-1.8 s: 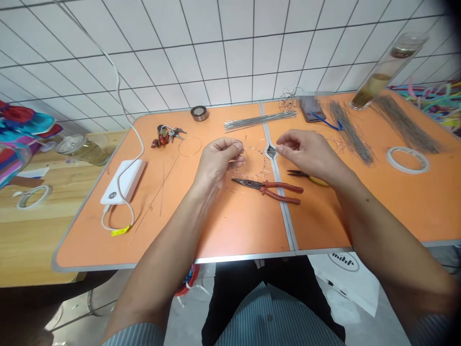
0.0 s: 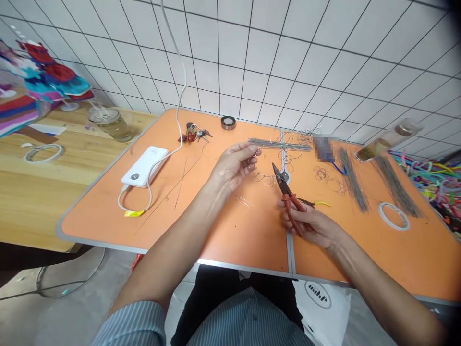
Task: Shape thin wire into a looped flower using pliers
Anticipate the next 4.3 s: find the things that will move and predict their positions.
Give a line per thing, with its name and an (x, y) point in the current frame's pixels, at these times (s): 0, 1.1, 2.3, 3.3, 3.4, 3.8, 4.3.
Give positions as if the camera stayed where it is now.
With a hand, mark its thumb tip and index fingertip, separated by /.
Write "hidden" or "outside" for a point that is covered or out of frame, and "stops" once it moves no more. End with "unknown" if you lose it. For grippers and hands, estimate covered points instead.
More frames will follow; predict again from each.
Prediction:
red-handled long-nose pliers: (287, 197) (283, 184) (283, 183) (285, 185) stops
looped thin wire flower: (271, 165) (277, 171) (282, 179) (283, 181) (283, 181) (283, 184) (284, 185)
left hand: (261, 145)/(253, 148) (265, 155)/(261, 156) (275, 168)/(275, 166) (278, 172)/(278, 171) (277, 172)/(279, 173) (279, 174)/(280, 175) (278, 176)/(278, 176)
right hand: (289, 210)/(280, 205) (286, 192)/(287, 204) (286, 190)/(276, 191) (284, 190)/(288, 206) (284, 191)/(289, 207) (282, 194)/(281, 208) (284, 195)/(280, 208)

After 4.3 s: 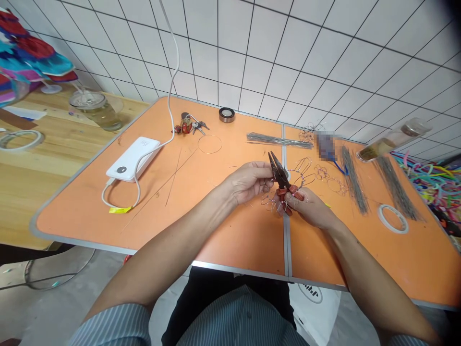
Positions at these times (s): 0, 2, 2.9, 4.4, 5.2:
looped thin wire flower: (285, 185) (287, 179) (276, 172) (268, 164) (266, 164)
left hand: (279, 175)/(278, 175) (280, 168)/(281, 183) (272, 155)/(268, 162) (263, 150)/(256, 154) (261, 148)/(255, 154)
right hand: (284, 195)/(279, 209) (285, 176)/(269, 196) (281, 191)/(264, 200) (280, 187)/(283, 188) (284, 189)/(270, 209)

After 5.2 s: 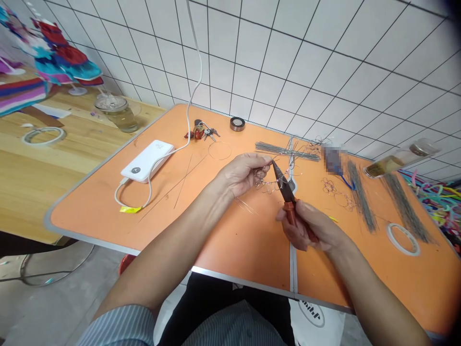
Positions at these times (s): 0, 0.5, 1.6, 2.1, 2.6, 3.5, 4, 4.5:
red-handled long-nose pliers: (289, 200) (288, 211) (296, 187) (296, 191) (292, 197) (293, 190) (294, 187) (296, 185)
looped thin wire flower: (277, 175) (277, 175) (285, 179) (281, 177) (283, 183) (276, 172) (282, 177) (282, 179)
left hand: (272, 159)/(267, 164) (271, 151)/(268, 161) (282, 159)/(273, 165) (277, 157)/(271, 160) (282, 164)/(274, 167) (272, 154)/(264, 159) (279, 158)/(270, 165) (276, 159)/(272, 166)
right hand: (293, 201)/(278, 220) (287, 217)/(302, 228) (293, 195)/(292, 188) (291, 198)/(289, 206) (290, 205)/(289, 219) (289, 197)/(292, 203) (291, 195)/(292, 184) (293, 194)/(299, 177)

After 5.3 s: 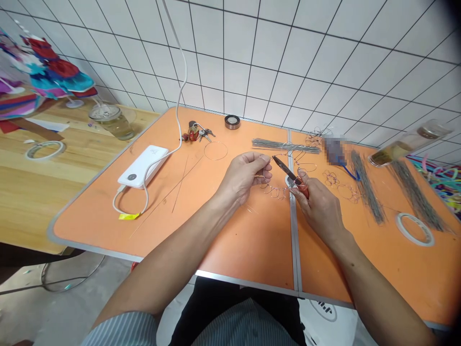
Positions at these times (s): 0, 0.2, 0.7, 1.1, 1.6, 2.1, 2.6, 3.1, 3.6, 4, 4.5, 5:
looped thin wire flower: (279, 175) (280, 173) (278, 170) (279, 175) (269, 165) (274, 173) (278, 174) stops
left hand: (274, 154)/(267, 164) (273, 154)/(267, 163) (270, 151)/(263, 160) (274, 155)/(269, 163) (261, 148)/(255, 154) (266, 151)/(261, 159) (270, 155)/(266, 163) (268, 155)/(266, 164) (269, 155)/(266, 165) (272, 155)/(265, 163) (269, 156)/(265, 165) (267, 157)/(265, 166)
right hand: (292, 188)/(297, 173) (292, 189)/(295, 175) (290, 190)/(293, 176) (290, 189)/(290, 182) (291, 190)/(291, 184) (289, 190)/(291, 180) (290, 189)/(293, 176) (290, 189)/(295, 173) stops

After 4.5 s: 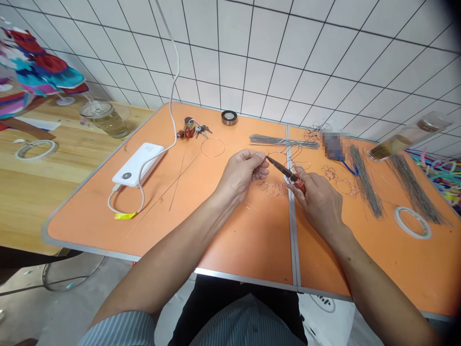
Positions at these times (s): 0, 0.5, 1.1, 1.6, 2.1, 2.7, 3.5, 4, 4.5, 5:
red-handled long-nose pliers: (292, 177) (292, 176) (294, 176) (296, 174) (298, 175) (295, 177) (299, 180) (291, 190) (281, 220) (281, 220)
looped thin wire flower: (276, 172) (276, 172) (278, 171) (279, 176) (280, 177) (281, 174) (282, 174) (274, 169) (275, 186) (281, 193)
left hand: (267, 152)/(263, 161) (265, 153)/(262, 162) (266, 157)/(263, 162) (270, 157)/(267, 164) (273, 158)/(269, 166) (271, 158)/(268, 166) (275, 163)/(273, 166) (269, 149)/(261, 160) (279, 168)/(273, 169) (294, 183)/(283, 175)
right hand: (290, 184)/(295, 168) (290, 183)/(295, 167) (296, 181)/(297, 169) (307, 179)/(301, 162) (304, 178)/(298, 164) (297, 180)/(292, 176) (296, 179)/(300, 187) (297, 195)/(301, 200) (310, 202)/(306, 203) (292, 183)/(288, 186)

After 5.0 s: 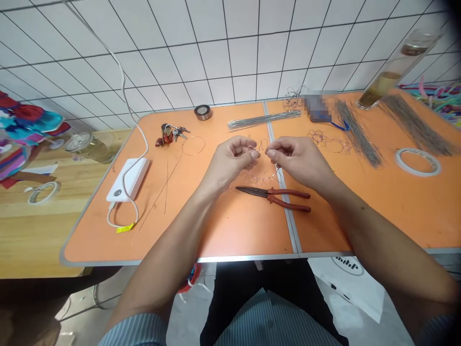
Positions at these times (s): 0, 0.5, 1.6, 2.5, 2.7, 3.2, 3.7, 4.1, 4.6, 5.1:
looped thin wire flower: (259, 167) (261, 168) (264, 169) (265, 176) (265, 176) (265, 175) (262, 172) (262, 167) stops
left hand: (266, 152)/(256, 148) (260, 154)/(257, 154) (260, 156)/(258, 158) (264, 159)/(260, 164) (265, 160)/(260, 166) (267, 160)/(261, 165) (266, 154)/(258, 161) (263, 150)/(255, 156) (263, 152)/(257, 154) (266, 155)/(260, 156)
right hand: (269, 154)/(267, 158) (269, 151)/(263, 155) (272, 150)/(269, 153) (269, 155)/(267, 157) (271, 156)/(270, 159) (271, 151)/(270, 155) (271, 152)/(273, 155) (267, 150)/(271, 154) (269, 149)/(273, 149) (269, 150)/(270, 152)

